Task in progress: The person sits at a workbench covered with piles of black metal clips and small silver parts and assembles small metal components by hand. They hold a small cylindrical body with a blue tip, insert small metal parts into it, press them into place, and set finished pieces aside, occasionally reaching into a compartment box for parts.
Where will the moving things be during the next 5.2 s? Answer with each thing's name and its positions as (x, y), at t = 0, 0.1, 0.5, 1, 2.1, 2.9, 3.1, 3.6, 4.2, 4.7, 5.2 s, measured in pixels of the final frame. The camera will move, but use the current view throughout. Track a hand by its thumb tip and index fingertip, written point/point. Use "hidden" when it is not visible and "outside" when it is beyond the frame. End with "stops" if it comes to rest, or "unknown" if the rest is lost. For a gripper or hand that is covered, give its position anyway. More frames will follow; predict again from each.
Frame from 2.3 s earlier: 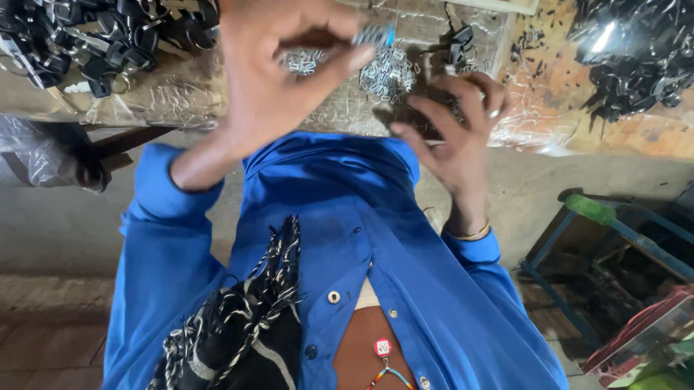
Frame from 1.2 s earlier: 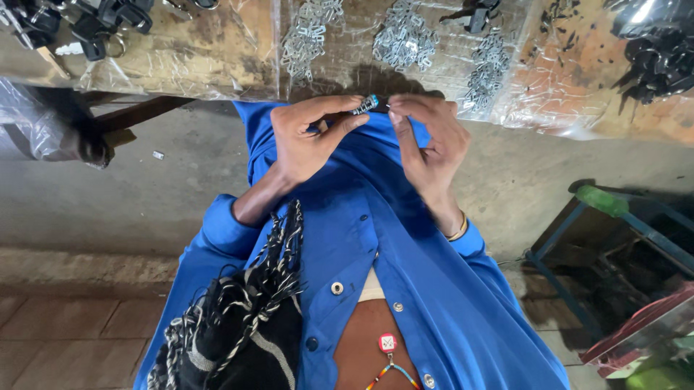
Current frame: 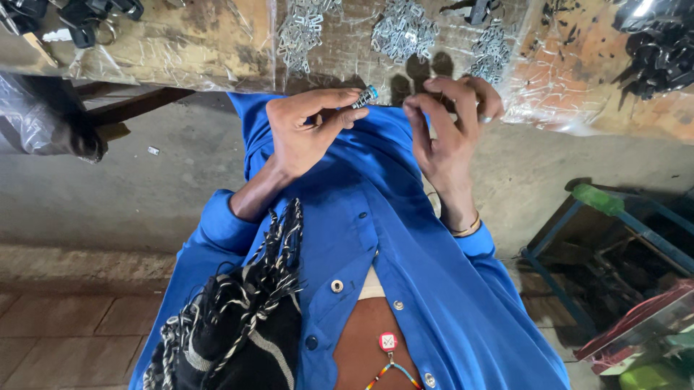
blue-tipped metal lock cylinder: (364, 97) (366, 98) (364, 92) (366, 100) (374, 94) (351, 104) (350, 101) (345, 102) stops
left hand: (347, 109)/(352, 98) (349, 109)/(352, 98) (358, 108)/(353, 91) (353, 115)/(352, 103) (366, 109)/(360, 96) (338, 119)/(333, 103) (334, 116)/(333, 102) (332, 119)/(331, 106) (332, 118)/(326, 99) stops
right hand: (405, 105)/(412, 102) (407, 98)/(415, 90) (397, 113)/(396, 107) (375, 109)/(400, 92) (437, 120)/(473, 85) (362, 114)/(370, 88) (360, 115)/(374, 94) (348, 116)/(353, 108) (381, 121)/(387, 117) (372, 116)/(392, 100) (365, 127)/(365, 117)

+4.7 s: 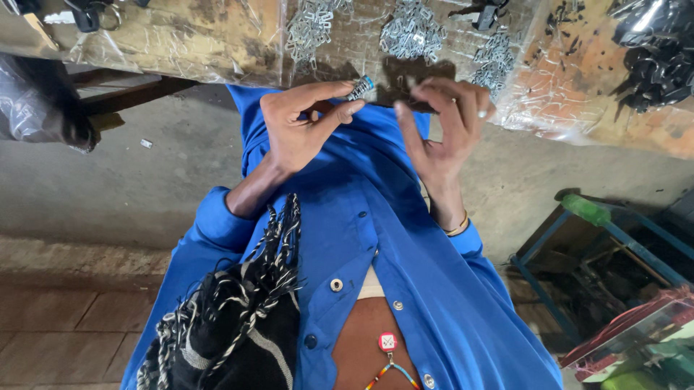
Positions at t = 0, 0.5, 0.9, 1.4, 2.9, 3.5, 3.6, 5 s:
blue-tipped metal lock cylinder: (360, 88) (362, 92) (367, 92) (357, 88) (314, 96) (276, 91) (289, 94) (351, 109)
black-headed keys on a ring: (486, 13) (486, 13) (486, 13) (486, 13) (486, 13) (486, 13) (486, 13) (521, 50)
left hand: (354, 107)/(347, 88) (356, 110)/(351, 91) (350, 111)/(352, 96) (349, 106)/(343, 87) (303, 113)/(301, 101) (270, 109)/(261, 96) (284, 111)/(274, 96) (354, 124)/(355, 99)
right hand: (393, 105)/(414, 90) (386, 115)/(388, 105) (368, 107)/(380, 99) (385, 104)/(410, 70) (317, 112)/(314, 104) (317, 117)/(317, 99) (324, 109)/(321, 96) (485, 60)/(519, 45)

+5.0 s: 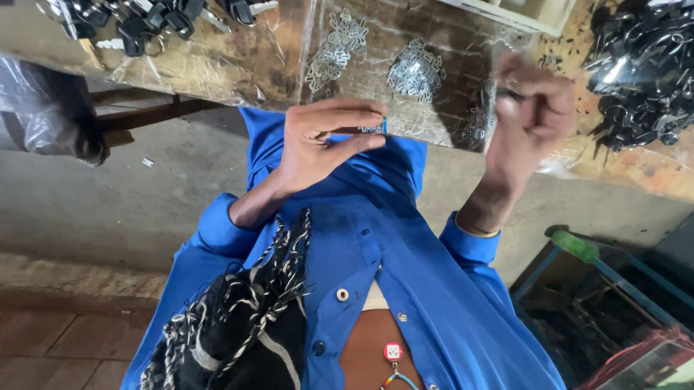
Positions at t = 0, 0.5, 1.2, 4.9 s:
black-headed keys on a ring: (510, 93) (418, 125) (392, 134) hidden
left hand: (373, 140)/(377, 118) (374, 128)/(343, 124) (375, 125)/(334, 120) outside/(157, 17)
right hand: (486, 94)/(513, 83) (420, 129)/(432, 111) (403, 129)/(414, 121) unknown

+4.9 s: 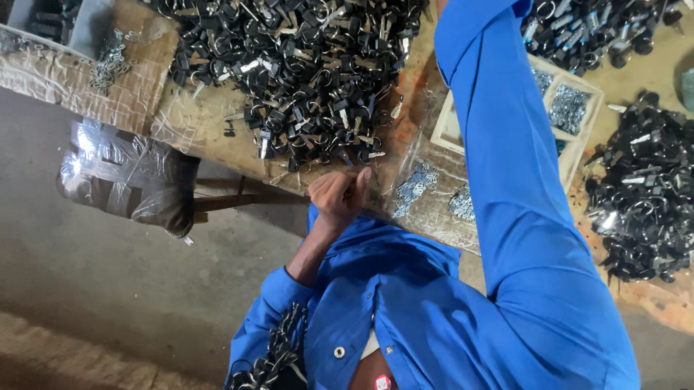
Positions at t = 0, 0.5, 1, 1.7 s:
left hand: (374, 160)/(358, 181) (373, 151)/(356, 177) (370, 155)/(362, 167) (496, 110)/(493, 70)

